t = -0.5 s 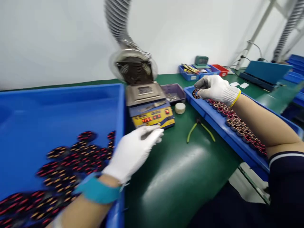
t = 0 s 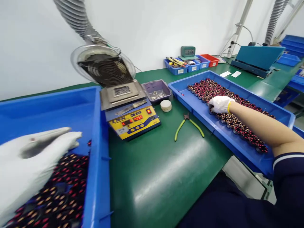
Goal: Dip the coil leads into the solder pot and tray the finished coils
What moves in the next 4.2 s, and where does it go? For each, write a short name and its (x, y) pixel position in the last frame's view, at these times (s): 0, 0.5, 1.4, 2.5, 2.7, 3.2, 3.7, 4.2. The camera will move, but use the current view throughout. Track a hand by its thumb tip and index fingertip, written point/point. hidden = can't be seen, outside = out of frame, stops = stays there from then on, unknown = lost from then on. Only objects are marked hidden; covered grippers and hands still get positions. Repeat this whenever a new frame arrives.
black round coil with red windings: (58, 152) (61, 154) (64, 148) (126, 136) (147, 140) (149, 144) (150, 149) (152, 156)
right hand: (213, 110)/(211, 109) (169, 142)/(161, 136) (144, 167)/(134, 165) (142, 139)/(131, 139) (152, 147)/(140, 142) (193, 163)/(176, 150) (215, 143)/(208, 141) (163, 161)/(144, 147)

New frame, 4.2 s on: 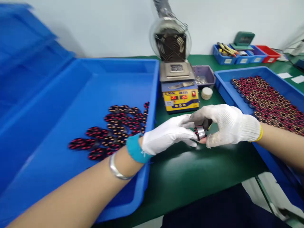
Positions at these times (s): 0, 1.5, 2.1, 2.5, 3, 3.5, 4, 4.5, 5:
black round coil with red windings: (200, 132) (186, 117) (188, 117) (193, 111) (194, 106) (191, 110) (193, 107) (193, 106) (195, 109)
left hand: (201, 136)/(208, 118) (190, 121)/(187, 109) (186, 121)/(189, 100) (192, 122)/(187, 132) (195, 125)/(188, 137) (200, 117)/(189, 124) (171, 98)/(174, 109) (169, 101)/(175, 110) (168, 100)/(173, 111)
right hand: (205, 140)/(191, 122) (192, 118)/(189, 108) (192, 121)/(185, 109) (197, 114)/(191, 105) (196, 109)/(192, 101) (192, 115)/(192, 107) (192, 113)/(196, 106) (194, 111)/(196, 106) (195, 112)/(196, 107)

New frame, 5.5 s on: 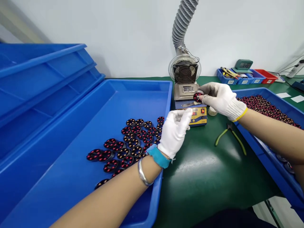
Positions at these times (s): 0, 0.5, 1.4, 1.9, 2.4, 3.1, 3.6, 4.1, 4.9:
black round coil with red windings: (199, 96) (193, 96) (192, 78) (191, 78) (188, 79) (184, 99) (193, 86) (188, 76) (185, 109)
left hand: (190, 110)/(186, 114) (191, 113)/(187, 123) (203, 128)/(196, 137) (203, 130)/(197, 137) (204, 132)/(197, 141) (183, 106)/(181, 111) (184, 108)/(182, 117) (189, 112)/(187, 121) (186, 113)/(184, 108)
right hand: (200, 99)/(197, 93) (195, 100)/(193, 92) (192, 83)/(190, 76) (192, 82)/(189, 75) (195, 85)/(187, 80) (186, 99)/(184, 93) (194, 86)/(193, 81) (191, 83)/(187, 78) (185, 111)/(182, 101)

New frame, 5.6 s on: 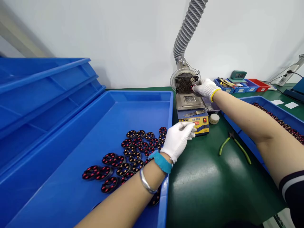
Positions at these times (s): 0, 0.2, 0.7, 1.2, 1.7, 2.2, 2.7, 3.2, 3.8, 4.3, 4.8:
black round coil with red windings: (195, 85) (195, 85) (194, 89) (195, 88) (197, 85) (199, 81) (250, 116) (258, 122) hidden hidden hidden
black round coil with red windings: (163, 130) (163, 130) (163, 130) (163, 130) (163, 130) (163, 130) hidden hidden (180, 120) (204, 136) (198, 132)
left hand: (194, 124)/(194, 126) (195, 125)/(195, 127) (197, 125)/(196, 128) (198, 126)/(197, 129) (199, 127)/(198, 130) (197, 124)/(195, 126) (169, 120)/(167, 117) (171, 132)/(164, 125) (173, 115)/(179, 115) (198, 132)/(201, 124) (204, 138)/(199, 126)

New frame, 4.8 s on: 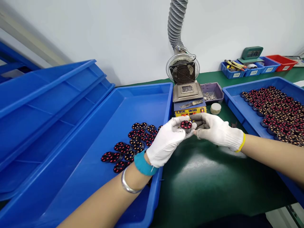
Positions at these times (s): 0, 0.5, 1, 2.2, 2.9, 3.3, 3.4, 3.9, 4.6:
black round coil with red windings: (186, 125) (190, 129) (193, 130) (196, 118) (196, 119) (196, 118) (199, 108) (186, 76) (183, 75)
left hand: (192, 131)/(190, 119) (187, 137)/(190, 115) (193, 138)/(195, 112) (200, 139)/(190, 146) (195, 131)/(191, 143) (194, 130)/(192, 138) (200, 137)/(194, 145) (204, 143)/(196, 149) (201, 135)/(199, 136)
right hand: (195, 133)/(189, 118) (200, 125)/(194, 117) (200, 129)/(189, 116) (197, 120)/(197, 110) (198, 122)/(196, 109) (200, 119)/(198, 106) (202, 109)/(200, 96) (187, 80)/(185, 73) (184, 79)/(183, 72)

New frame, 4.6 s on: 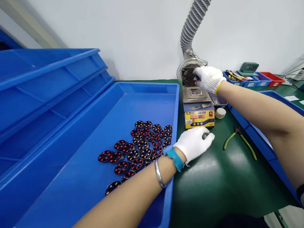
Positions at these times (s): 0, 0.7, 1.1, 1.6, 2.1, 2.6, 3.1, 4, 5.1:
black round coil with red windings: (196, 79) (199, 109) (203, 83) (202, 87) (204, 81) (251, 102) hidden hidden hidden
black round coil with red windings: hidden hidden hidden hidden hidden hidden hidden (213, 131) (204, 126)
left hand: (214, 135)/(209, 137) (199, 116)/(196, 115) (203, 118)/(201, 119) (204, 118)/(202, 121) (206, 116)/(202, 120) (173, 124)/(172, 117) unknown
right hand: (197, 83)/(195, 76) (198, 108)/(195, 106) (202, 85)/(203, 83) (202, 87)/(203, 85) (203, 84)/(205, 82) (250, 103)/(247, 102) (260, 116)/(261, 112) (209, 139)/(205, 126) (215, 127)/(212, 125)

